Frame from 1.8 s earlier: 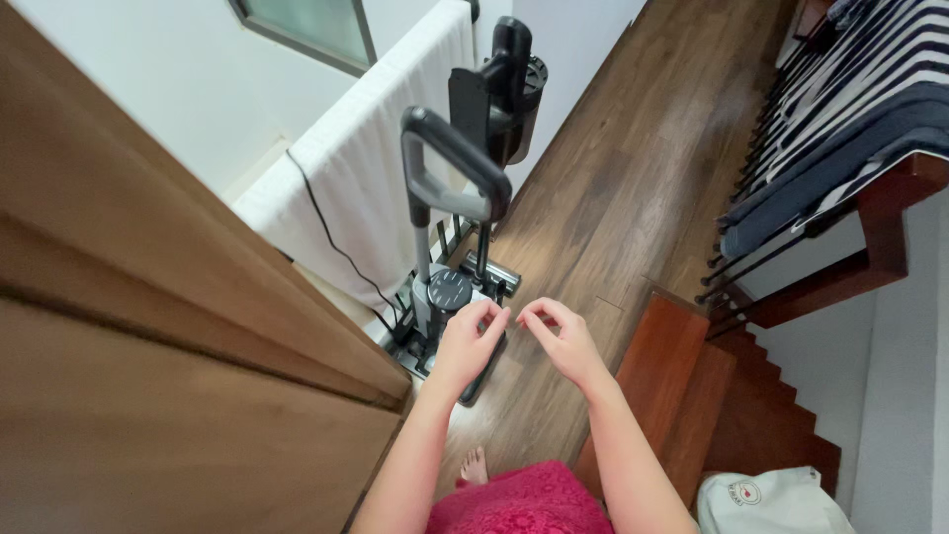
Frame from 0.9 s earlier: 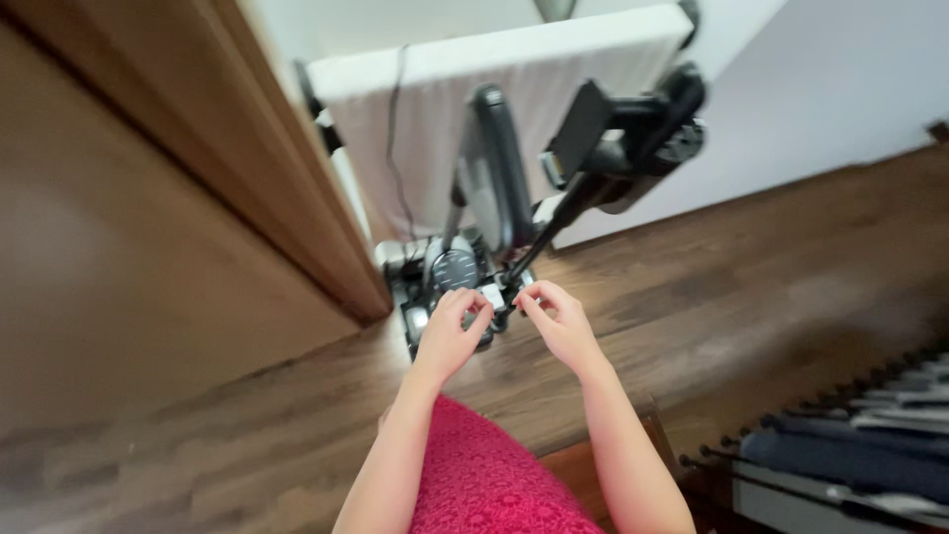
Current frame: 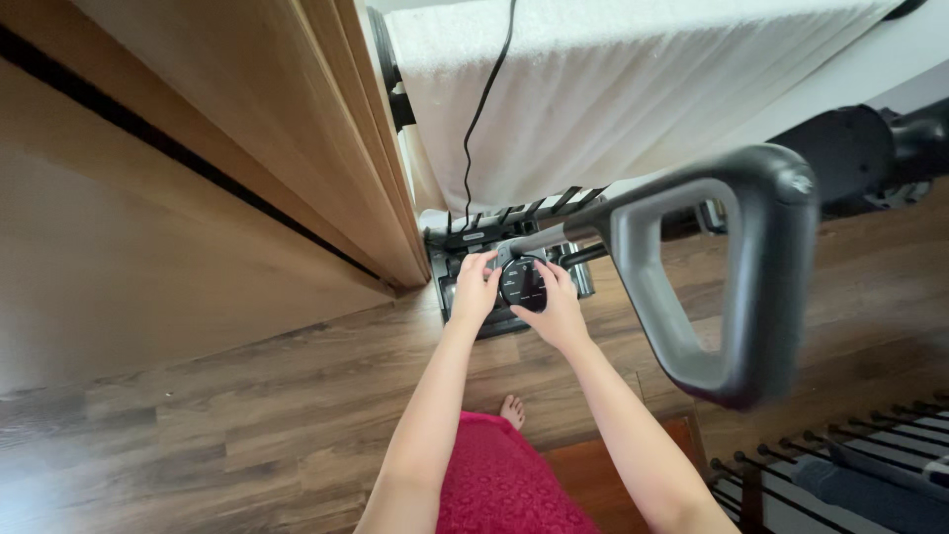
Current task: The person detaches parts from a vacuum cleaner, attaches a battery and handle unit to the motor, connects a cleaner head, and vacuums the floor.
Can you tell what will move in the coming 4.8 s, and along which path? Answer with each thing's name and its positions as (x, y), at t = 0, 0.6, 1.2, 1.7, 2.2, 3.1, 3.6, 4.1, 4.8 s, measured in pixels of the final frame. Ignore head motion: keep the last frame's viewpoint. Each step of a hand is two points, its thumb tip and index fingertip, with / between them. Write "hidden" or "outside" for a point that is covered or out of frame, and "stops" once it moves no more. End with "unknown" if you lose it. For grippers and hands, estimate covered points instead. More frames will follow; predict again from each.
black cylindrical motor unit: (522, 283) (516, 273) (515, 277) (516, 279) (517, 283) (569, 355) (679, 437) outside outside
left hand: (499, 270)/(495, 253) (496, 255)/(490, 243) (496, 255)/(492, 248) (493, 259)/(491, 248) (496, 258)/(491, 250) (511, 296)/(510, 300) (572, 325)/(583, 327) (719, 266)/(724, 237) (851, 100)/(831, 80)
right hand: (516, 311)/(540, 263) (501, 309)/(529, 251) (503, 309)/(530, 253) (502, 312)/(530, 255) (501, 313)/(531, 259) (568, 391)/(632, 354) (655, 480)/(748, 401) (913, 397)/(914, 299) outside

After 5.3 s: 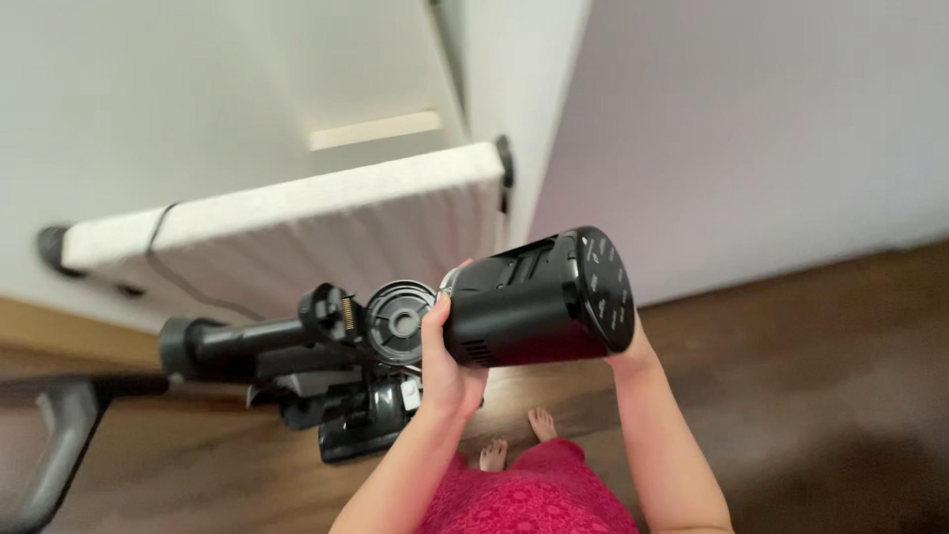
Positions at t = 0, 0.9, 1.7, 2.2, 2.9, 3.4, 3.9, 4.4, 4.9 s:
black cylindrical motor unit: (534, 300) (480, 217) (417, 220) (431, 232) (420, 242) (409, 254) (416, 252) (424, 259) (423, 248)
left hand: (440, 296)/(469, 263) (411, 304)/(431, 259) (470, 280)/(374, 282) (467, 288)/(388, 288) (462, 291)/(378, 298) (452, 278)/(363, 300) (469, 266)/(359, 295) (479, 272)/(365, 300) (476, 274)/(366, 300)
right hand: (585, 296)/(587, 244) (543, 256)/(435, 183) (481, 246)/(399, 218) (473, 252)/(405, 231) (477, 270)/(365, 238) (453, 220)/(372, 227) (451, 207)/(382, 235) (459, 218)/(385, 237) (462, 190)/(371, 162)

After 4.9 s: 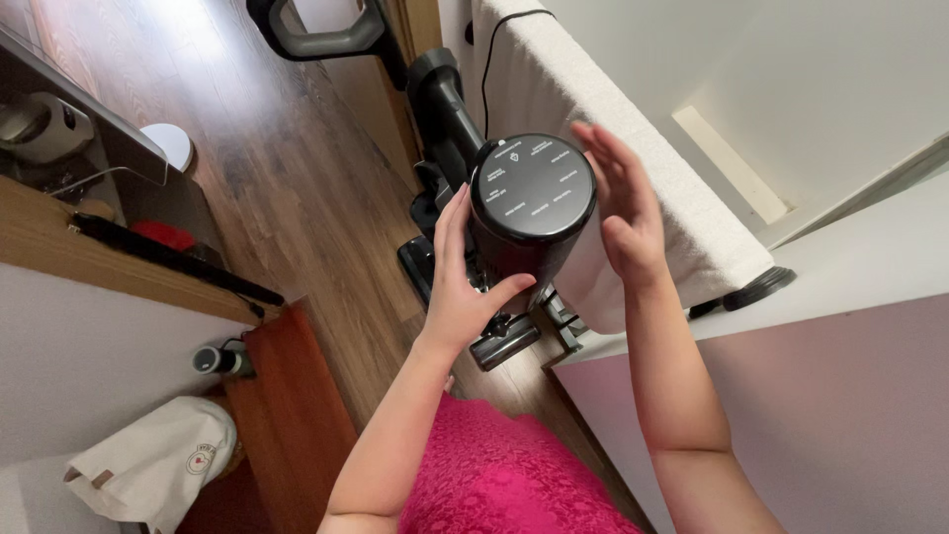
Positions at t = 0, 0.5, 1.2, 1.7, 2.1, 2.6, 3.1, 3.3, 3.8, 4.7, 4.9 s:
left hand: (535, 280)/(465, 188) (455, 270)/(421, 214) (344, 263)/(346, 246) (290, 234)/(298, 221) (279, 210)/(290, 199) (304, 186)/(317, 181) (343, 193)/(354, 188) (358, 196)/(368, 190) (414, 222)/(423, 220) (425, 239)/(438, 254) (427, 243)/(439, 258)
right hand: (608, 222)/(598, 126) (487, 315)/(477, 291) (404, 251)/(397, 240) (352, 242)/(342, 227) (359, 236)/(351, 221) (380, 248)/(381, 236) (416, 270)/(424, 259) (433, 248)/(444, 239) (467, 233)/(461, 242) (459, 245)/(450, 264) (468, 254)/(455, 278)

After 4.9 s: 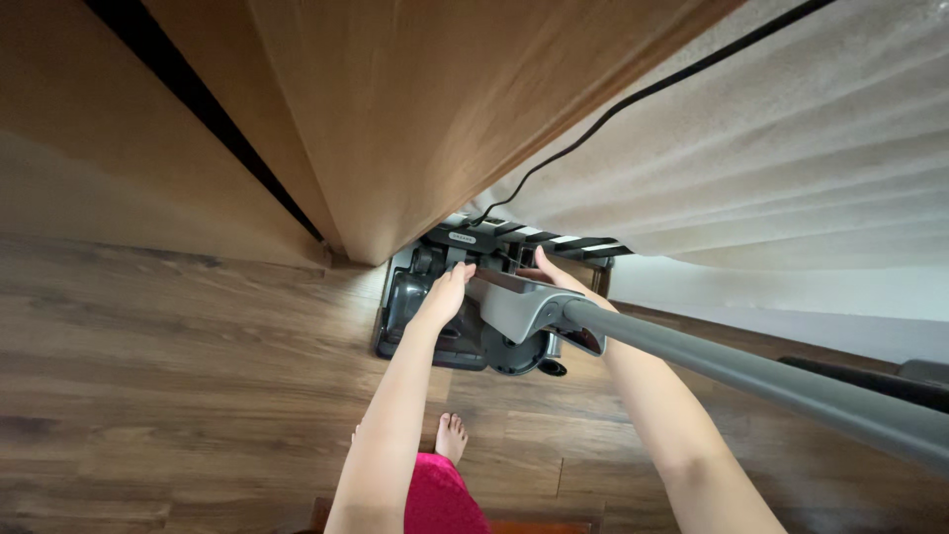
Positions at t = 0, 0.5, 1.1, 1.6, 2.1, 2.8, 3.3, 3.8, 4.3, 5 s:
black rectangular battery pack: hidden (501, 280) (508, 276) (498, 268) (497, 260) (503, 255) (576, 245) (677, 351) (647, 444) (605, 372)
left hand: (459, 263)/(472, 266) (482, 268)/(475, 279) (487, 267)/(483, 278) (486, 266)/(483, 259) (480, 254)/(481, 261) (470, 261)/(478, 250) (479, 274)/(493, 241) (480, 338)/(496, 318) (537, 450)/(550, 347) (571, 437)/(589, 387)
right hand: (540, 248)/(515, 276) (515, 273)/(506, 287) (524, 278)/(517, 278) (506, 269)/(504, 261) (508, 273)/(501, 252) (521, 264)/(522, 238) (606, 263)/(620, 228) (681, 369)/(701, 340) (720, 501)/(712, 475) (667, 478)/(640, 452)

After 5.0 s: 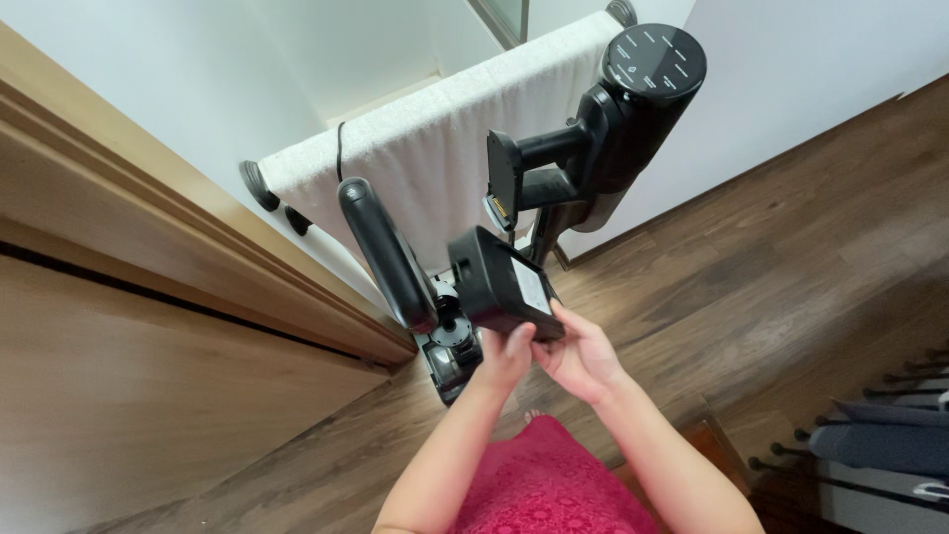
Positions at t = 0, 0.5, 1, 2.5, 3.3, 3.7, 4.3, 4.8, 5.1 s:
black rectangular battery pack: (504, 285) (466, 212) (494, 133) (511, 124) (507, 131) (508, 134) (519, 176) (538, 175) (540, 173)
left hand: (533, 326)/(519, 297) (519, 251)/(412, 192) (544, 161)/(438, 112) (562, 159)/(458, 100) (556, 170)/(456, 108) (557, 173)/(459, 112) (561, 208)/(482, 155) (547, 171)/(504, 118) (551, 171)/(510, 119)
right hand: (560, 304)/(538, 304) (601, 227)/(592, 202) (579, 184)/(557, 138) (580, 180)/(556, 144) (579, 181)/(556, 147) (579, 178)/(556, 143) (578, 176)/(558, 141) (573, 174)/(557, 155) (573, 168)/(561, 157)

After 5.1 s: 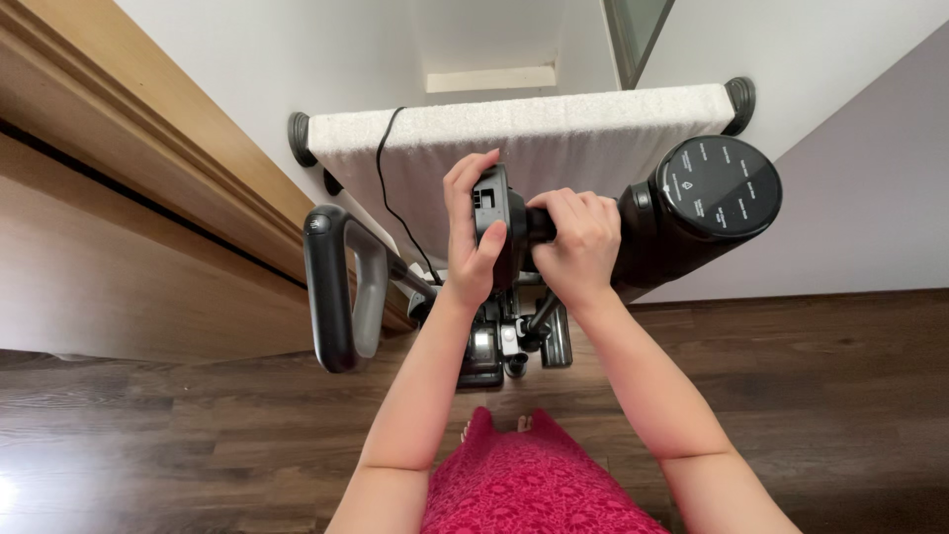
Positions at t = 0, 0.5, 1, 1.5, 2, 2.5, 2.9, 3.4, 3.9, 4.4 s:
black cylindrical motor unit: (700, 208) (700, 208) (700, 208) (700, 208) (700, 208) (701, 214) (723, 181) (767, 174) (939, 180) outside
black rectangular battery pack: (495, 223) (498, 226) (493, 222) (497, 217) (496, 220) (503, 217) (507, 193) (521, 192) (630, 185) (706, 291)
black stick vacuum body with handle and wand: (611, 249) (611, 249) (611, 249) (611, 249) (589, 240) (580, 239) (584, 226) (597, 212) (729, 223) (853, 250)
left hand: (502, 226)/(490, 159) (505, 229)/(496, 167) (505, 229)/(487, 157) (512, 254)/(464, 153) (516, 256)/(468, 163) (526, 258)/(486, 170) (537, 243)/(483, 147) (557, 254)/(497, 141) (670, 262)/(597, 128) (633, 244)/(656, 191)
right hand: (546, 226)/(535, 212) (547, 229)/(536, 215) (548, 249)/(540, 217) (568, 257)/(555, 232) (606, 201)/(586, 189) (623, 203)/(597, 220) (652, 191)/(608, 194) (664, 197)/(630, 194) (789, 214)/(744, 177) (858, 260)/(787, 184)

